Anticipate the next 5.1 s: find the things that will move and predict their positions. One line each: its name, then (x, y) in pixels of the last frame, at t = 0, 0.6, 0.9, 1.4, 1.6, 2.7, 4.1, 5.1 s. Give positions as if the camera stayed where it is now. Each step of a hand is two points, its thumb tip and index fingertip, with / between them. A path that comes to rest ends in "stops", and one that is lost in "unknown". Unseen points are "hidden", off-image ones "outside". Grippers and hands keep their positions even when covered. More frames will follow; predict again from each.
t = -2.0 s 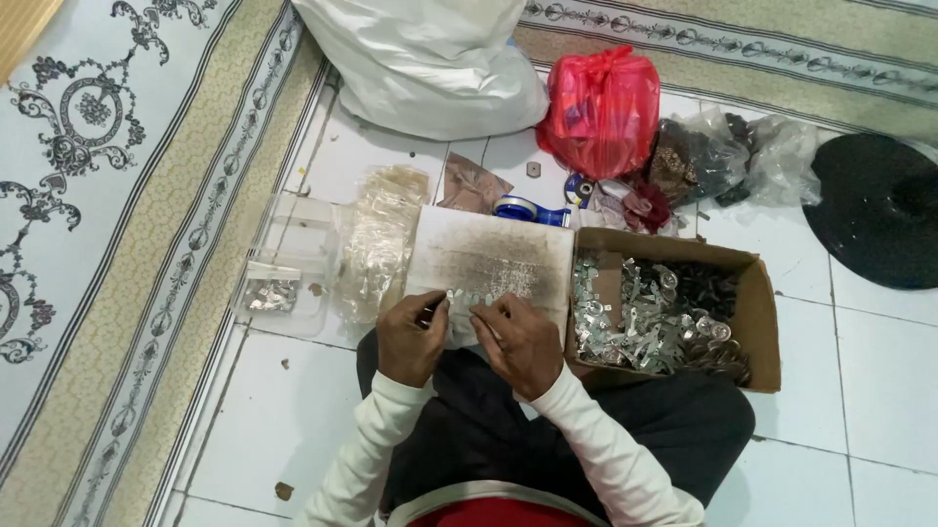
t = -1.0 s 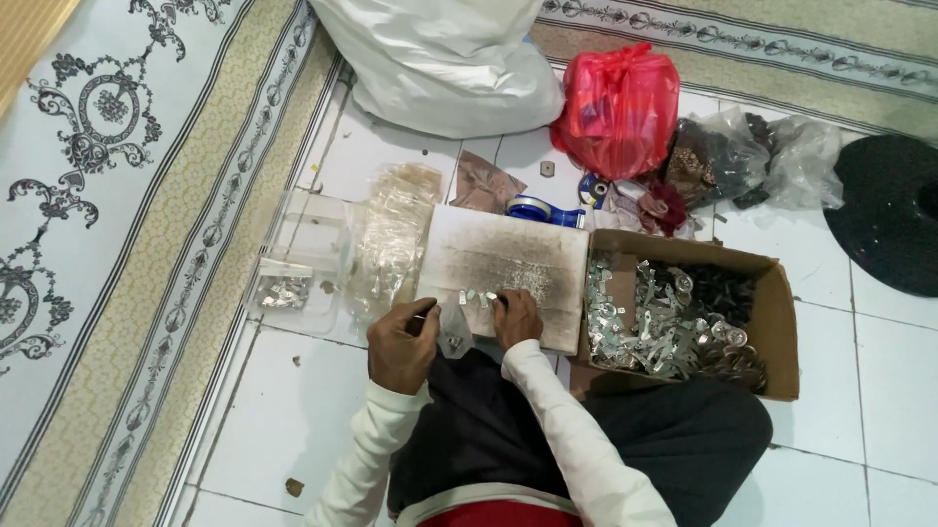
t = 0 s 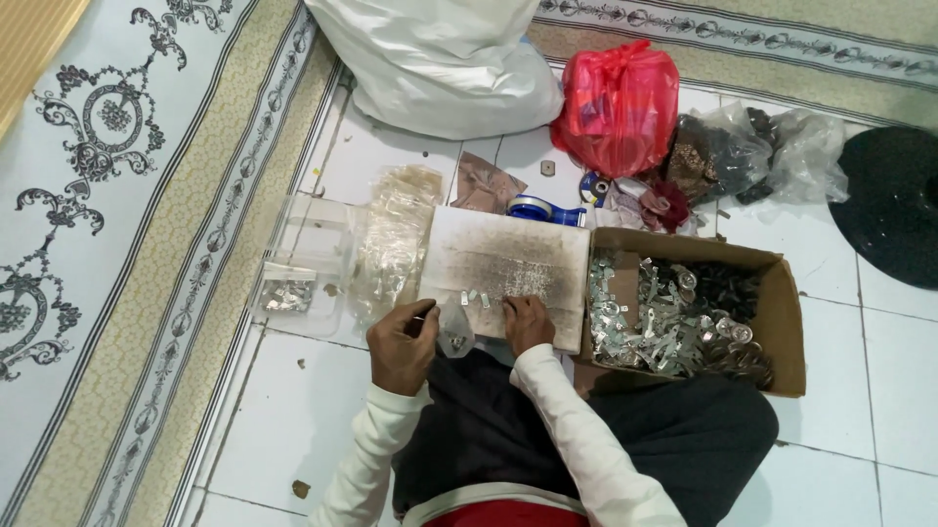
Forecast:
small clear plastic bag of metal clips: (456, 331) (463, 330) (460, 332) (451, 331) (450, 330) (458, 331) (497, 316) (501, 315)
small silver metal clip: (504, 300) (473, 316) hidden hidden hidden hidden hidden hidden
left hand: (434, 311)/(432, 302) (442, 312)/(440, 300) (435, 310)/(435, 299) (429, 312)/(427, 302) (428, 313)/(426, 303) (435, 311)/(435, 302) (479, 307)/(484, 270) (495, 292)/(510, 286)
right hand: (503, 304)/(508, 302) (477, 320)/(476, 312) (507, 297)/(496, 288) (453, 297)/(493, 281) (470, 294)/(484, 286) (500, 292)/(505, 280) (514, 319)/(519, 321) (539, 332)/(530, 314)

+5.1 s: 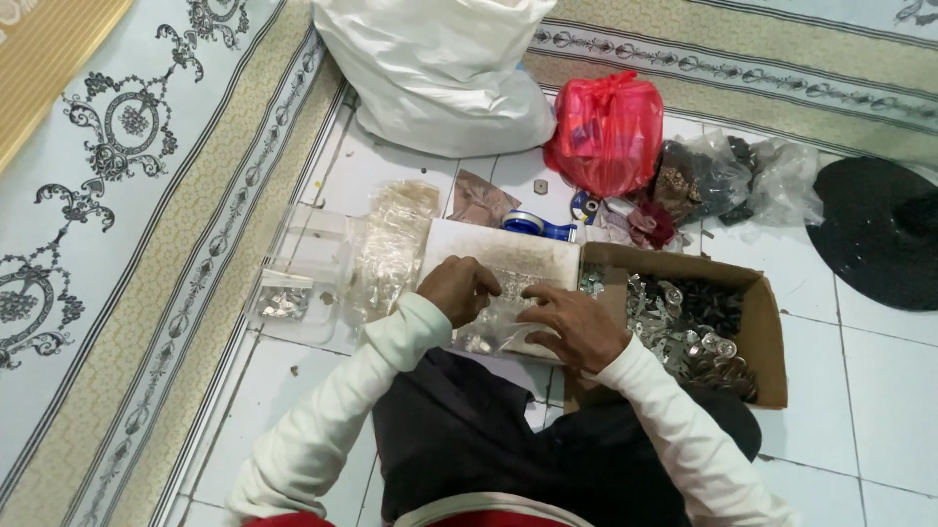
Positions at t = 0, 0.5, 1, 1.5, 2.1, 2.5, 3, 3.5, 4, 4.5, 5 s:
small clear plastic bag of metal clips: (491, 319) (503, 312) (517, 267) (501, 302) (497, 314) (505, 307) (506, 296) stops
left hand: (485, 298)/(500, 293) (493, 303)/(504, 279) (499, 261)/(498, 256) (477, 375)/(478, 370) (479, 391)/(479, 385) (479, 368)/(492, 354) (472, 349)/(479, 335) (486, 334)/(468, 307) (488, 328)/(473, 307) (487, 337)/(492, 333) (486, 342)/(484, 336)
right hand: (527, 335)/(519, 318) (536, 311)/(525, 283) (544, 263)/(540, 242) (510, 320)/(510, 283) (493, 297)/(494, 264) (545, 392)/(516, 342) (526, 349)/(516, 342) (518, 334)/(532, 308) (519, 331)/(535, 306) (517, 338)/(507, 332) (509, 342)/(511, 340)

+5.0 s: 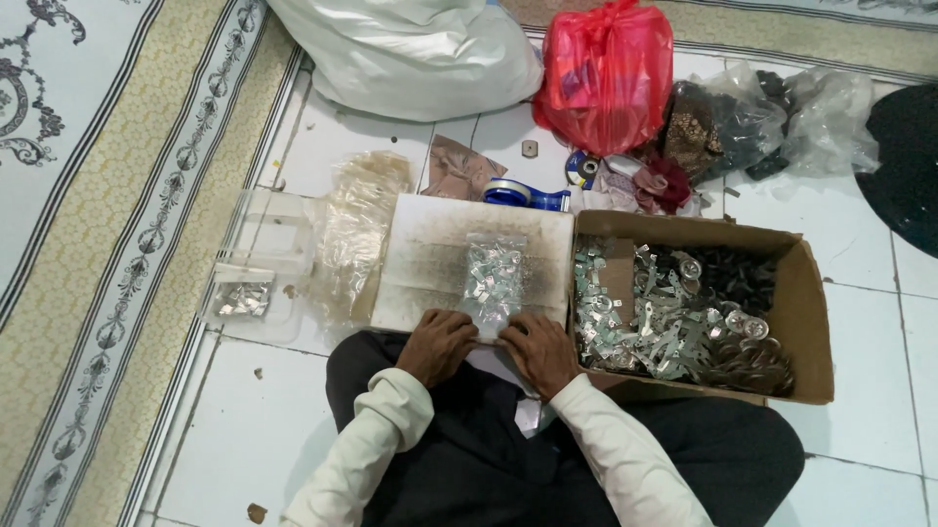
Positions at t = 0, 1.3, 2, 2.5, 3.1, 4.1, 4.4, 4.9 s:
left hand: (477, 340)/(475, 333) (475, 328)/(475, 326) (471, 315)/(469, 298) (468, 322)/(469, 318) (475, 300)/(477, 294) (478, 307)/(471, 301) (485, 319)/(485, 321) (493, 336)/(503, 308)
right hand: (502, 339)/(505, 337) (499, 340)/(501, 324) (508, 314)/(508, 304) (502, 333)/(501, 315) (520, 300)/(513, 296) (512, 313)/(514, 307) (511, 318)/(509, 311) (565, 214)/(566, 214)

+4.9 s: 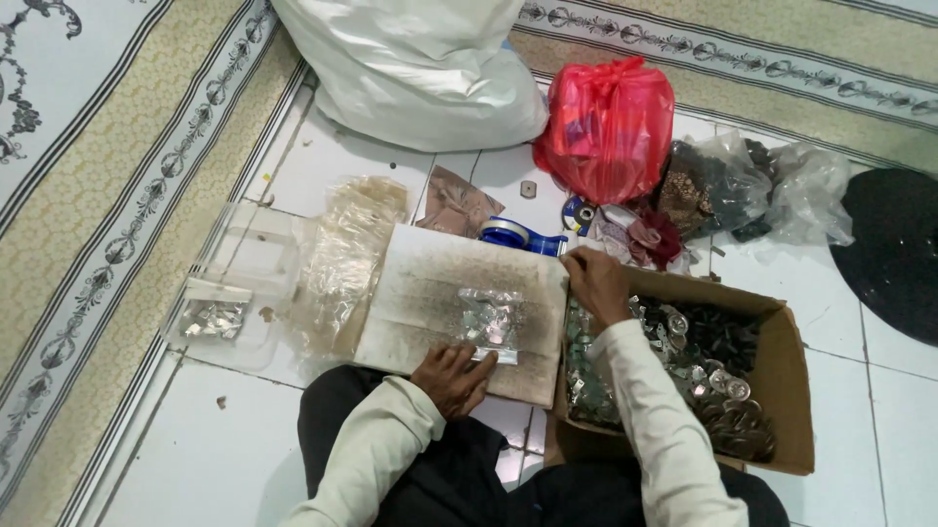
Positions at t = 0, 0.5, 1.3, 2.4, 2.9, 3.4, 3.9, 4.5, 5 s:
right hand: (563, 260)/(563, 260) (557, 239)/(556, 239) (576, 242)/(590, 249) (565, 245)/(584, 216) (610, 224)/(607, 216) (505, 320)/(473, 274) (498, 340)/(464, 294) (495, 332)/(469, 293) (523, 294)/(508, 251)

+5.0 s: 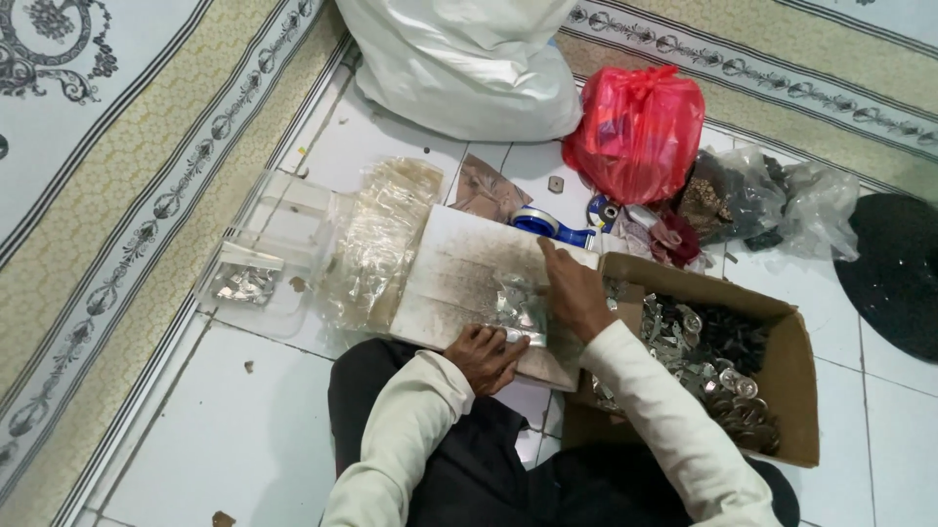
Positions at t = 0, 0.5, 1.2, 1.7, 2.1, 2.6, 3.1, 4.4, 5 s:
small clear plastic bag of metal clips: (520, 309) (522, 308) (527, 324) (479, 327) (323, 317) (238, 276) (234, 284) stops
left hand: (514, 359)/(530, 334) (506, 342)/(510, 325) (508, 325)/(500, 315) (453, 339)/(458, 331) (319, 335)/(317, 336) (221, 295)/(212, 307) (416, 342)/(414, 340) (514, 349)/(512, 344) (520, 354)/(510, 345)
right hand: (552, 283)/(541, 240) (555, 359)/(559, 347) (532, 359)/(533, 367) (501, 334)/(496, 322) (331, 302)/(337, 288) (246, 237)/(249, 209) (423, 356)/(420, 342) (580, 366)/(580, 339) (595, 312)/(600, 287)

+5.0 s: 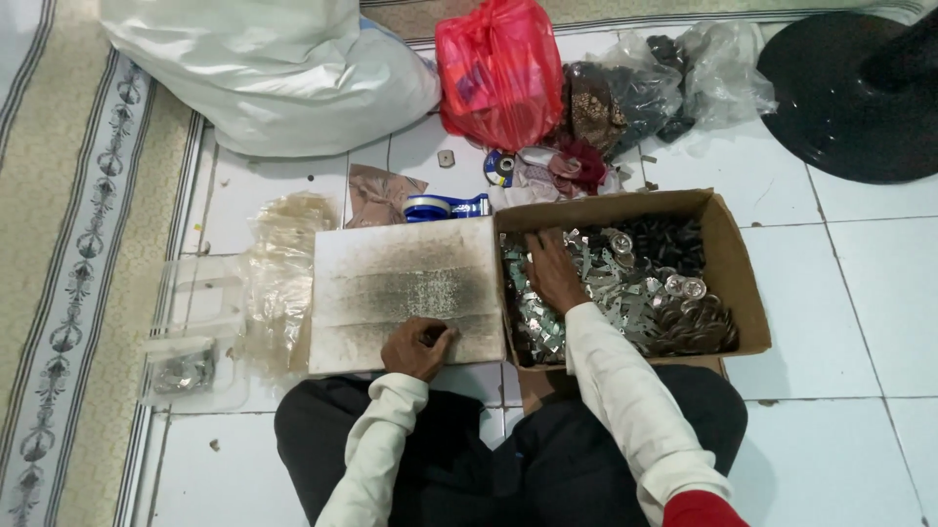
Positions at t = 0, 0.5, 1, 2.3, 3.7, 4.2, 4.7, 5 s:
small bunch of metal clips: hidden hidden hidden (483, 285) (467, 300) (426, 306) (362, 269) (360, 263)
left hand: (454, 335)/(443, 329) (453, 329)/(445, 323) (460, 327)/(454, 322) (476, 289)/(475, 286) (471, 310)/(458, 294) (418, 313)/(417, 305) (356, 271)/(357, 269) (355, 262)/(356, 259)
right hand: (530, 263)/(527, 237) (524, 260)/(519, 236) (523, 256)/(521, 251) (489, 291)/(490, 283) (473, 303)/(472, 291) (425, 302)/(425, 299) (358, 261)/(362, 262) (359, 261)/(361, 256)

